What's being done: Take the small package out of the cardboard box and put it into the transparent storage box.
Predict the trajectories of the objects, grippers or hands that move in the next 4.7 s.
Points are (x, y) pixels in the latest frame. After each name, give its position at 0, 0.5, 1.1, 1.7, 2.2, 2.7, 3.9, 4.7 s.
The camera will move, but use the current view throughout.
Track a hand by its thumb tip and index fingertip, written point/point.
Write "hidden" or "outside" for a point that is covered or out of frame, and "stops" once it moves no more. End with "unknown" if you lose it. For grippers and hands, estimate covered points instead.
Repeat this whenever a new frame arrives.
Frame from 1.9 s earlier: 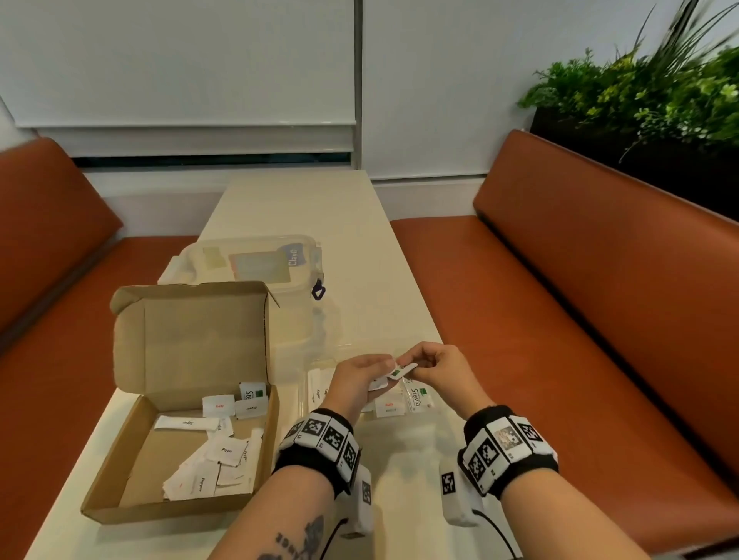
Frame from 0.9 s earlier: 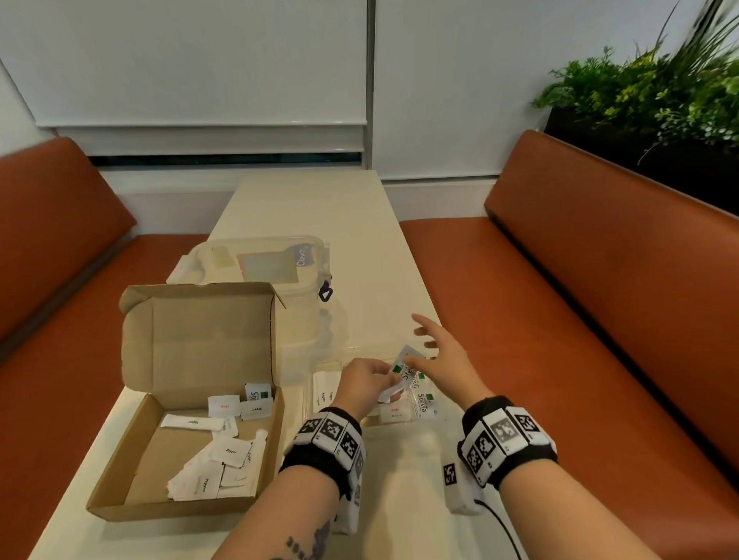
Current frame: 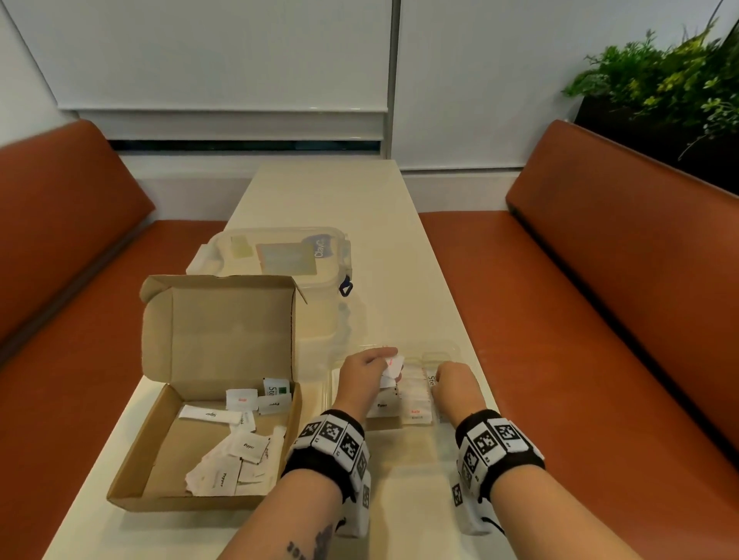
small bunch of white packets: (393, 368) (393, 368) (381, 375) (376, 376) (380, 379) (367, 384) (370, 381) (374, 384)
white packet with red print: hidden hidden (405, 377) (410, 402) (411, 410) (411, 410) (411, 410) hidden
left hand: (379, 365)/(396, 353) (385, 373)/(400, 353) (393, 378)/(394, 362) (374, 374)/(380, 360) (374, 388)/(387, 358) (370, 378)/(378, 360) (390, 380)/(368, 349) (390, 376)/(379, 367)
right hand: (447, 380)/(440, 388) (424, 351)/(422, 364) (404, 372)/(408, 360) (410, 406)/(412, 402) (416, 392)/(415, 383) (407, 379)/(411, 379) (387, 369)/(385, 378) (399, 383)/(399, 370)

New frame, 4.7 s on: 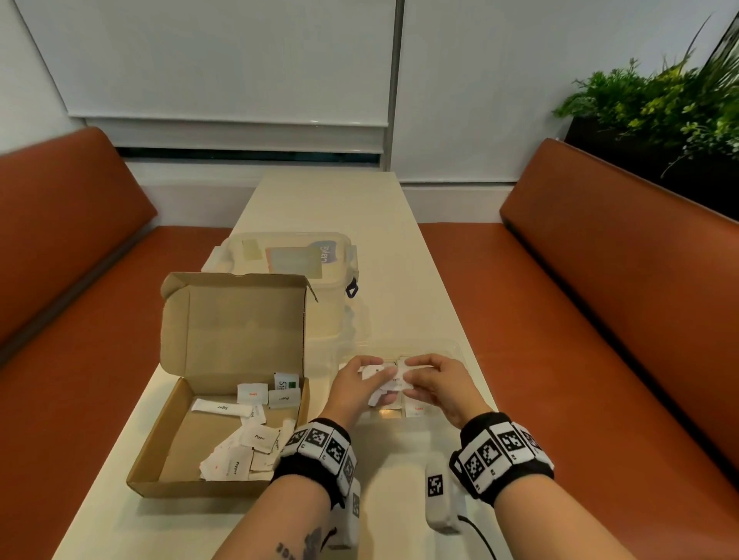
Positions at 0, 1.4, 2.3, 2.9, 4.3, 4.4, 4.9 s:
small bunch of white packets: (380, 379) (347, 376) (365, 387) (379, 379) hidden hidden hidden
white packet with dark print: (403, 372) (379, 387) hidden hidden hidden hidden hidden
small white packet: hidden hidden (385, 366) (408, 374) (418, 405) (418, 405) hidden
white packet with red print: hidden hidden hidden hidden (397, 375) (406, 374) (410, 385)
left hand: (395, 371)/(385, 363) (343, 374)/(345, 348) (363, 372)/(375, 360) (373, 365)/(381, 358) (398, 349)/(395, 327) (400, 350)/(394, 330) (340, 385)/(330, 345)
right hand: (404, 377)/(404, 365) (386, 398)/(390, 388) (400, 363)/(399, 367) (414, 377)/(417, 377) (400, 378)/(405, 351) (411, 384)/(408, 358) (416, 391)/(416, 401)

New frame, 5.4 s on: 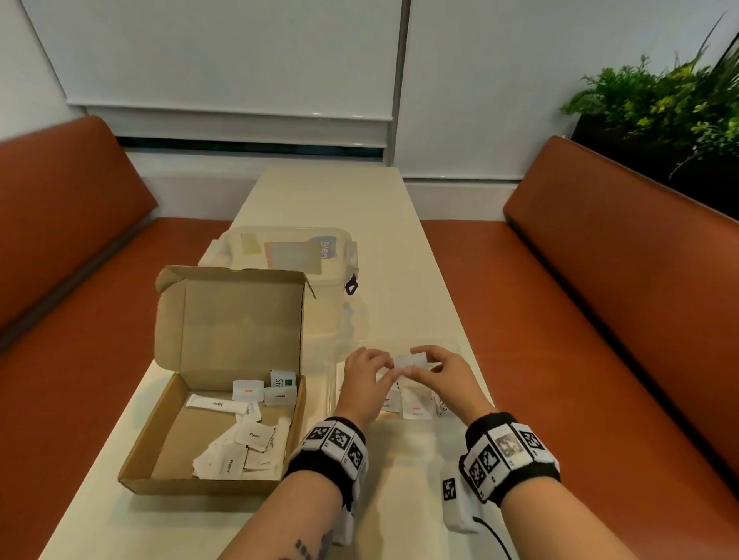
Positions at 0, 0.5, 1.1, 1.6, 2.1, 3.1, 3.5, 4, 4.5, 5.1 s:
large bunch of white packets: (237, 448) (237, 448) (237, 448) (237, 448) (237, 448) (230, 439) (242, 396) (338, 367) (361, 364) (345, 361)
white packet with red print: (410, 363) (414, 396) (411, 400) (411, 397) (411, 395) (411, 395) (411, 395) hidden hidden hidden
white pepper packet: hidden hidden hidden hidden hidden hidden (265, 396) (383, 373) (390, 372) (376, 386)
left hand: (400, 367)/(395, 369) (334, 382)/(331, 337) (329, 384)/(330, 339) (339, 359)/(340, 348) (222, 445)/(213, 426) (228, 450)/(236, 429) (254, 398)/(262, 388) (351, 369)/(356, 361) (374, 367)/(374, 358) (363, 365)/(354, 350)
right hand: (404, 368)/(406, 356) (411, 410)/(416, 407) (416, 412)/(428, 398) (389, 369)/(400, 371) (269, 431)/(254, 410) (263, 452)/(246, 437) (278, 400)/(275, 390) (394, 372)/(393, 366) (394, 367)/(396, 367) (387, 388)/(382, 385)

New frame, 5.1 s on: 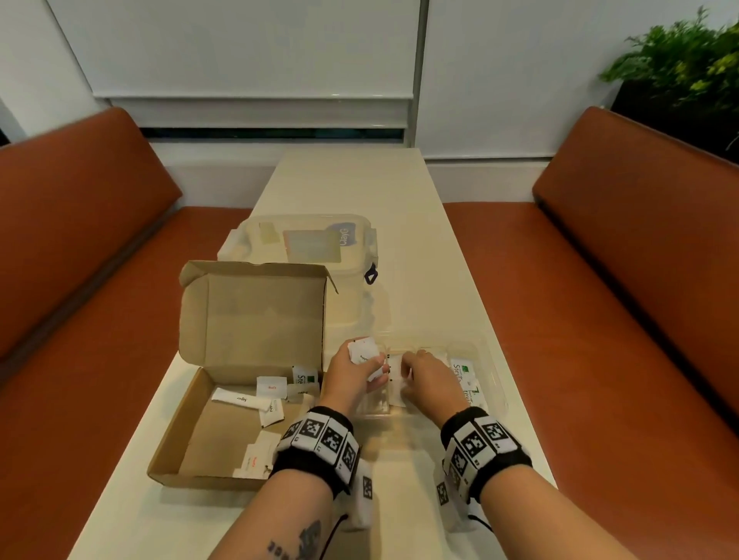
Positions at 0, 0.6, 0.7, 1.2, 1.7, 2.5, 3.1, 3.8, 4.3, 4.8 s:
white pepper packet: hidden hidden hidden hidden (399, 374) (395, 380) (401, 392) (401, 392) hidden hidden
small white packet: hidden hidden hidden hidden hidden hidden hidden (394, 359) (400, 371) (396, 378)
left hand: (383, 357)/(373, 341) (368, 347)/(375, 345) (364, 350)/(371, 347) (376, 361)/(383, 344) (361, 356)/(361, 340) (363, 360)/(360, 344) (384, 362)/(376, 346) (378, 350)/(374, 342) (366, 358)/(362, 348) (361, 360)/(368, 352)
right hand: (408, 381)/(403, 377) (405, 383)/(405, 380) (405, 379)/(405, 378) (380, 355)/(387, 358) (400, 383)/(402, 382) (410, 384)/(409, 385) (387, 356)/(389, 356) (404, 349)/(397, 348) (404, 370)/(407, 373) (406, 389)/(409, 383)

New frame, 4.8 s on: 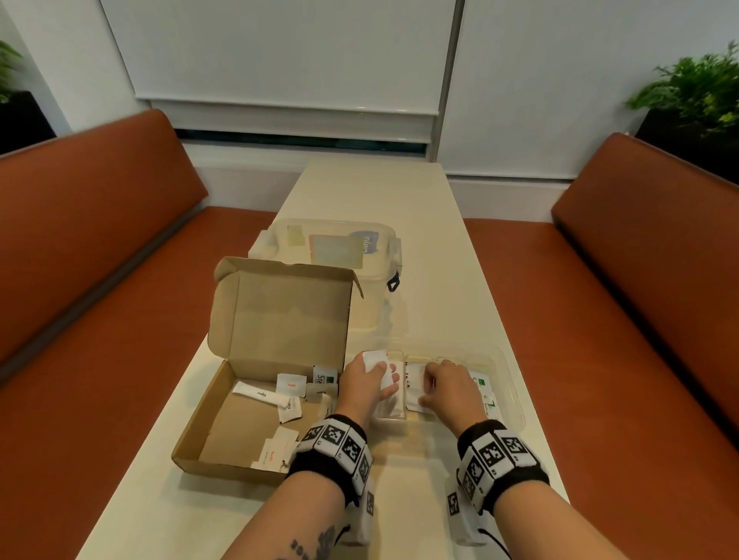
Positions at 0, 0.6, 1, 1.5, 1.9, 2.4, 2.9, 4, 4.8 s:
large bunch of white packets: (376, 366) (376, 366) (377, 366) (376, 366) (375, 366) (377, 367) (378, 366) (405, 373) (399, 371)
white packet with red print: hidden hidden hidden hidden hidden hidden hidden (428, 386) (448, 395)
left hand: (381, 365)/(388, 358) (381, 367)/(386, 356) (379, 366)/(386, 357) (379, 366)/(386, 358) (379, 366)/(384, 357) (379, 367)/(386, 360) (381, 367)/(386, 359) (413, 370)/(412, 359) (402, 371)/(407, 358)
right hand: (423, 397)/(426, 391) (425, 390)/(418, 385) (436, 374)/(439, 374) (418, 395)/(411, 383) (418, 385)/(418, 388) (451, 412)/(454, 410) (460, 412)/(464, 405) (432, 385)/(433, 379) (463, 410)/(463, 406)

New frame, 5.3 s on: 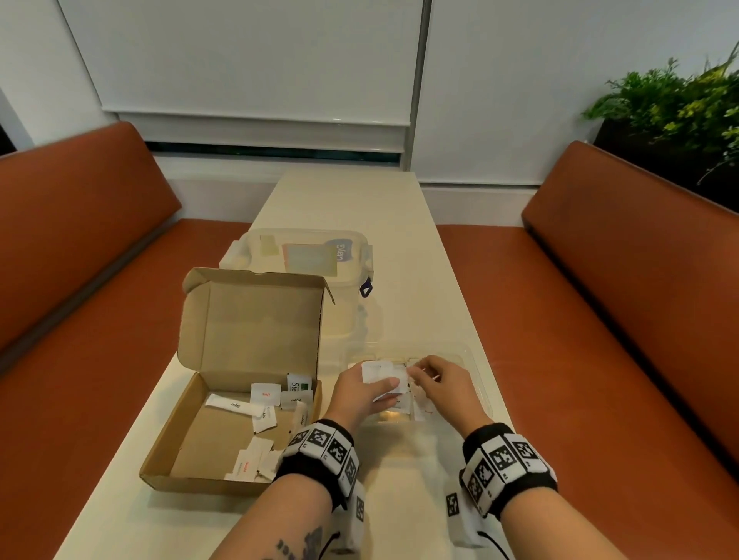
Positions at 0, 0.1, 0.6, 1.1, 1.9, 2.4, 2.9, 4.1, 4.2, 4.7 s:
large bunch of white packets: (383, 376) (384, 376) (388, 374) (395, 374) (376, 383) (377, 385) (381, 377) (372, 364) stops
white packet with red print: hidden hidden (409, 378) (420, 368) (422, 393) (421, 394) hidden hidden hidden hidden
white packet with red print: hidden hidden hidden hidden hidden hidden (408, 368) (424, 394) stops
left hand: (397, 380)/(390, 368) (398, 380)/(393, 368) (399, 374)/(396, 366) (412, 379)/(407, 369) (382, 381)/(384, 380) (373, 394)/(383, 379) (390, 378)/(389, 373) (368, 355)/(377, 355) (368, 356)/(377, 354) (372, 360)/(382, 360)
right hand: (409, 369)/(411, 375) (405, 371)/(404, 374) (418, 373)/(420, 375) (423, 376)/(433, 374) (426, 404)/(425, 405) (438, 402)/(435, 402) (390, 376)/(397, 363) (431, 397)/(431, 398) (429, 401)/(428, 403) (431, 406)/(435, 401)

